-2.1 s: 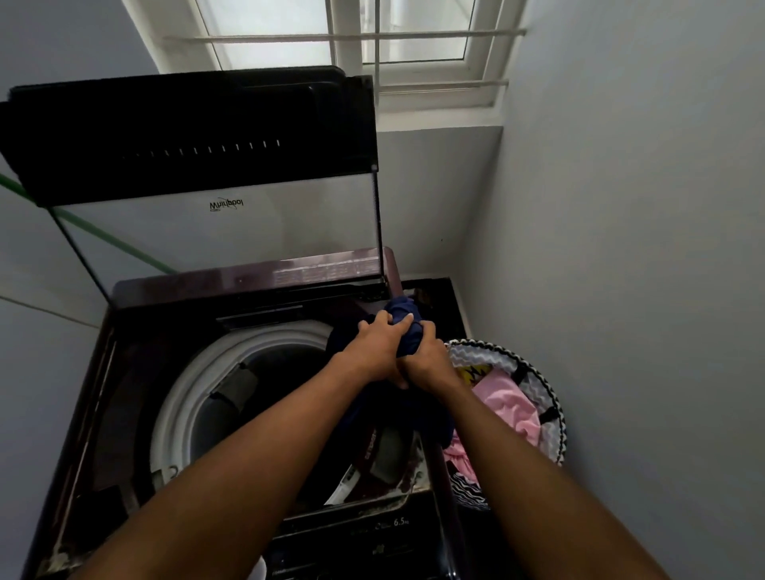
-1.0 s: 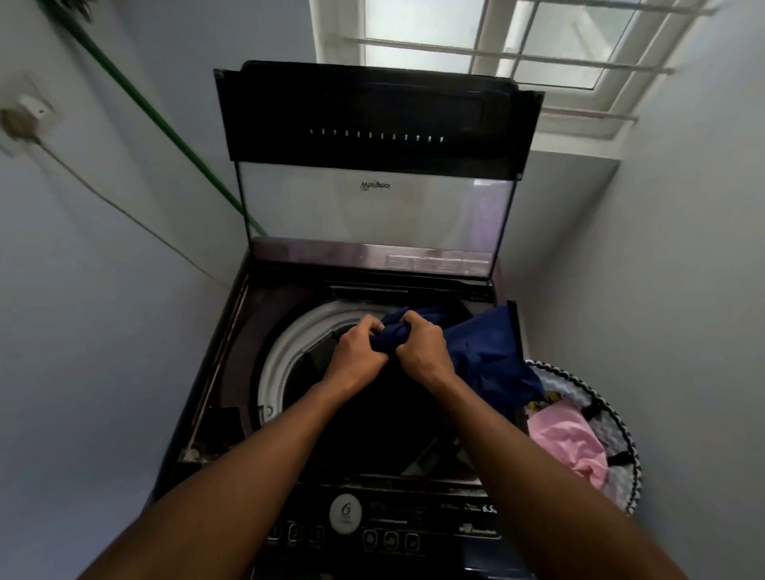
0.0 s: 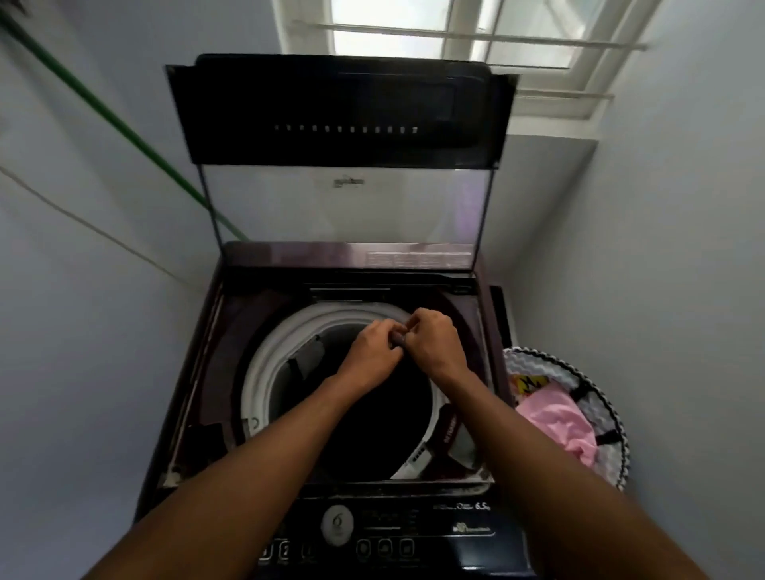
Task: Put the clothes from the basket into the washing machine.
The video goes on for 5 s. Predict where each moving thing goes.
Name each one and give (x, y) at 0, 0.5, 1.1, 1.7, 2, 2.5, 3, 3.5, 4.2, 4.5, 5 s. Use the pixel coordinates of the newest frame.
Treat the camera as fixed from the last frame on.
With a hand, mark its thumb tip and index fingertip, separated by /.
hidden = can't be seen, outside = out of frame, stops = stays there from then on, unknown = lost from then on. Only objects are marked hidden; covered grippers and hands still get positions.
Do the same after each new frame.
pink cloth: (558, 421) (558, 421) (546, 444) (554, 444) (575, 437) (585, 431) (601, 392) (521, 361) (472, 374) (497, 389) (481, 384)
left hand: (400, 351)/(406, 337) (534, 350)/(539, 347) (561, 415)/(557, 404) (553, 433)/(547, 391) (574, 435)/(563, 393) (606, 397)/(624, 390) (604, 308)/(598, 304) (475, 254)/(479, 253) (396, 357)/(398, 332) (516, 387)/(525, 332) (530, 409)/(520, 329)
right hand: (402, 331)/(408, 332) (548, 362)/(542, 362) (570, 433)/(580, 419) (570, 412)/(572, 423) (590, 405)/(582, 406) (612, 466)/(578, 419) (616, 375)/(580, 355) (490, 300)/(468, 281) (424, 354)/(421, 325) (517, 356)/(520, 312) (503, 387)/(502, 359)

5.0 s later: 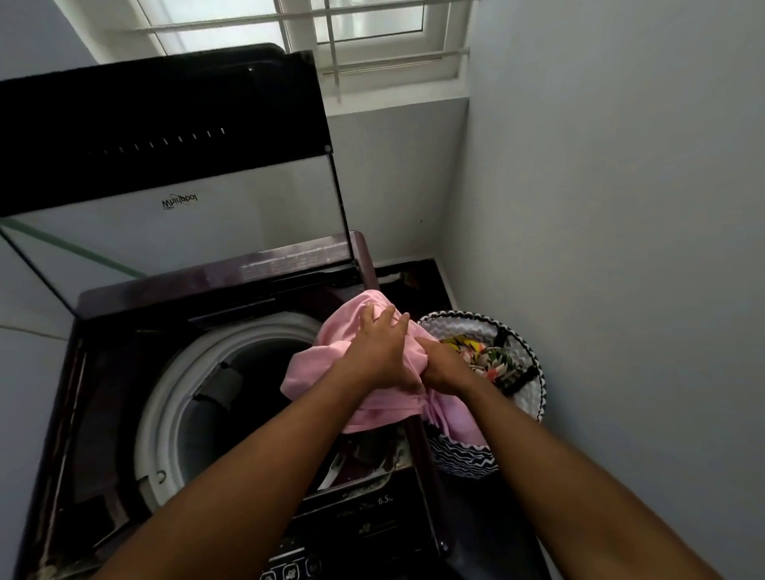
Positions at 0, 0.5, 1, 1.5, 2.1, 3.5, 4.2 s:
pink cloth: (377, 373) (393, 375) (349, 355) (279, 382) (314, 399) (369, 370) (327, 370)
left hand: (422, 386)/(404, 308) (423, 373)/(409, 325) (333, 315)/(318, 287) (256, 382)/(234, 355) (335, 391)/(323, 323) (374, 347)/(369, 303) (265, 392)/(247, 359)
right hand: (404, 369)/(404, 340) (424, 348)/(430, 352) (333, 290)/(333, 297) (260, 356)/(263, 347) (342, 382)/(325, 302) (386, 336)/(382, 327) (261, 389)/(262, 362)

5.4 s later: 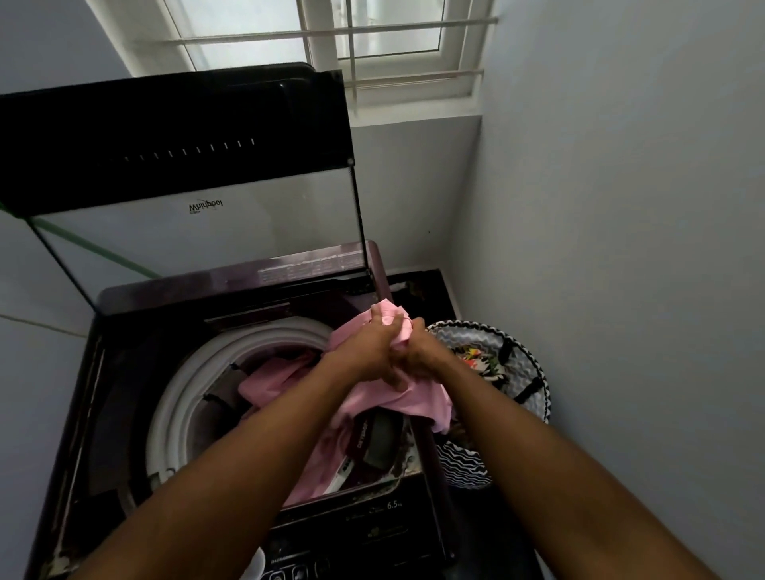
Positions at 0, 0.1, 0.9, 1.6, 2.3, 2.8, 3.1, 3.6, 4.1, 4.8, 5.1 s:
pink cloth: (365, 392) (365, 393) (333, 384) (311, 415) (284, 402) stops
floral print cloth: (480, 365) (480, 365) (480, 365) (480, 365) (480, 365) (480, 365) (486, 391) (480, 393) (505, 364) (463, 380) (469, 361)
left hand: (406, 386)/(402, 304) (407, 385)/(402, 306) (330, 356)/(298, 318) (276, 402)/(272, 379) (352, 356)/(362, 340) (461, 352)/(466, 343) (477, 361)/(475, 350) (474, 367)/(468, 352) (495, 357)/(486, 328) (440, 343)/(439, 329) (449, 338)/(428, 306)
right hand: (385, 353)/(410, 330) (386, 355)/(411, 330) (316, 334)/(319, 316) (283, 404)/(286, 382) (377, 342)/(373, 339) (481, 361)/(478, 359) (481, 369)/(488, 357) (480, 359)/(478, 355) (487, 301)/(488, 309) (464, 369)/(463, 370) (454, 303)/(449, 305)

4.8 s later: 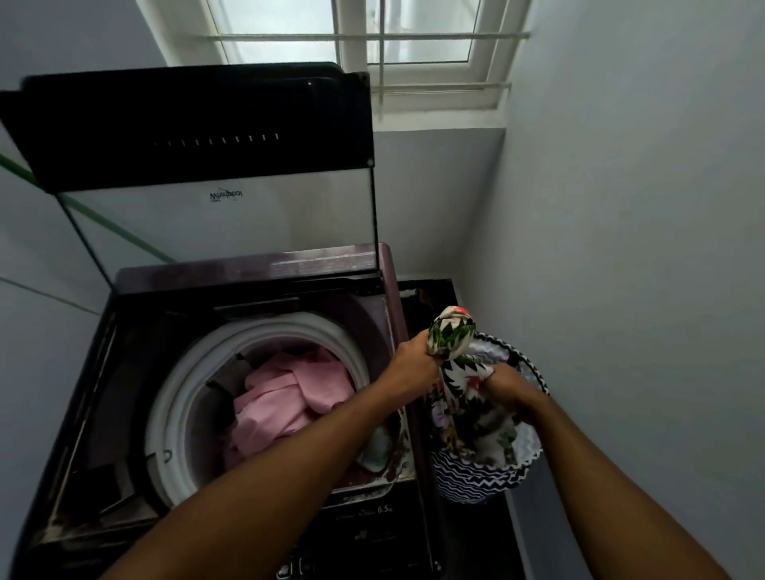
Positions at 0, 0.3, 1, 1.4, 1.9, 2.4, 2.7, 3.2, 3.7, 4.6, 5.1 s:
floral print cloth: (464, 389) (473, 368) (320, 340) (325, 392) (346, 384) (354, 383) (384, 386) (366, 365) (299, 378) (326, 377) (344, 372)
left hand: (444, 350)/(445, 337) (454, 345)/(435, 312) (304, 324)/(292, 305) (283, 388)/(249, 364) (433, 405)/(432, 345) (433, 408)/(431, 351) (440, 399)/(436, 360) (371, 338)/(371, 319) (269, 359)/(268, 341) (426, 389)/(414, 334) (430, 382)/(418, 330)
right hand: (466, 379)/(465, 380) (462, 311)/(456, 313) (302, 287)/(289, 287) (314, 343)/(313, 331) (432, 356)/(433, 365) (424, 389)/(428, 393) (446, 386)/(446, 376) (388, 303)/(378, 311) (296, 322)/(293, 331) (411, 330)/(402, 379) (420, 348)/(420, 357)

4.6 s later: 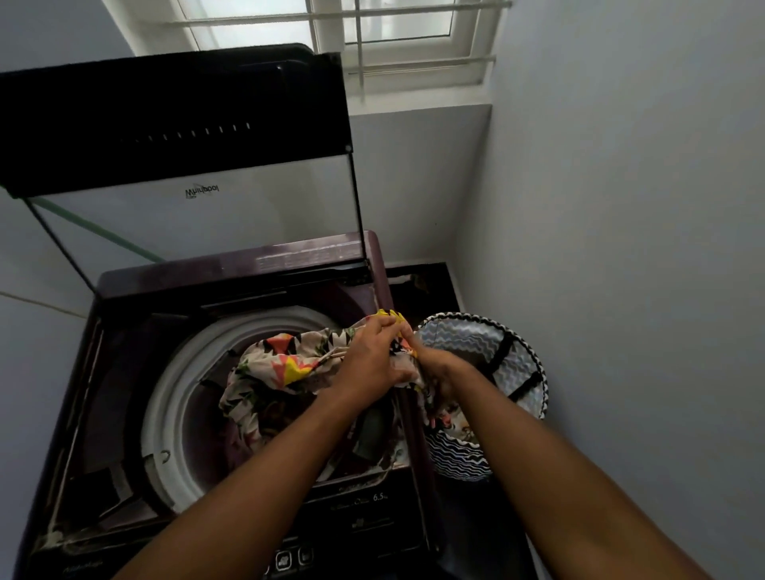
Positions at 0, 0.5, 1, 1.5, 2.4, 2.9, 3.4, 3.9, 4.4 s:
floral print cloth: (317, 371) (333, 364) (349, 356) (281, 383) (283, 383) (282, 381) (264, 395) (276, 370) (314, 384)
left hand: (418, 376)/(404, 322) (421, 369)/(407, 318) (352, 330)/(343, 297) (223, 376)/(231, 330) (391, 370)/(392, 321) (395, 366)/(404, 323) (373, 361)/(387, 337) (269, 321)/(247, 308) (256, 394)/(268, 352)
right hand: (401, 318)/(395, 367) (411, 335)/(411, 345) (339, 289)/(342, 298) (230, 327)/(238, 343) (373, 339)/(417, 325) (382, 341)/(399, 352) (379, 328)/(388, 336) (247, 306)/(260, 312) (261, 381)/(269, 381)

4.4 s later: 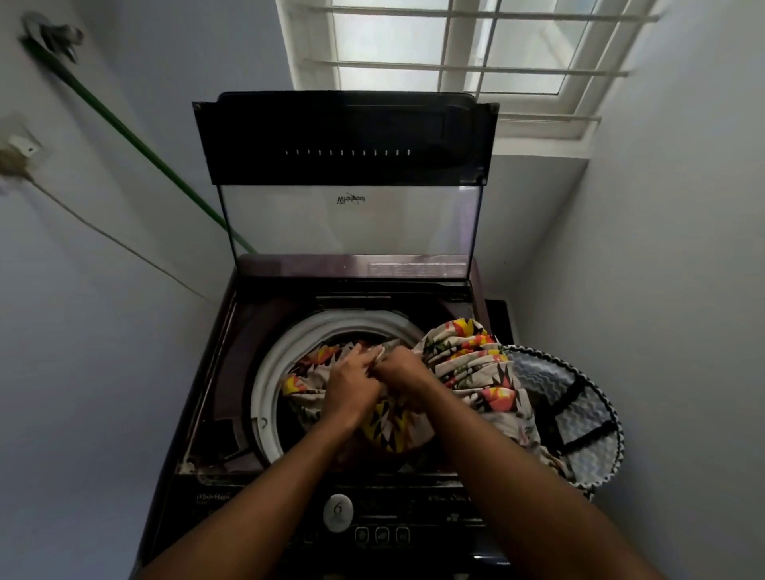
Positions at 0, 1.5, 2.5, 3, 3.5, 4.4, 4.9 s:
floral print cloth: (418, 383) (393, 382) (365, 391) (352, 409) (345, 409) (367, 388) (367, 388)
left hand: (370, 380)/(381, 345) (464, 363)/(454, 338) (332, 373)/(323, 356) (344, 420)/(334, 391) (321, 406)/(307, 404) (377, 348)/(377, 347) (494, 324)/(504, 323)
right hand: (372, 370)/(374, 373) (460, 339)/(468, 346) (332, 367)/(355, 373) (355, 427)/(369, 381) (339, 412)/(360, 360) (386, 348)/(385, 348) (519, 333)/(511, 332)

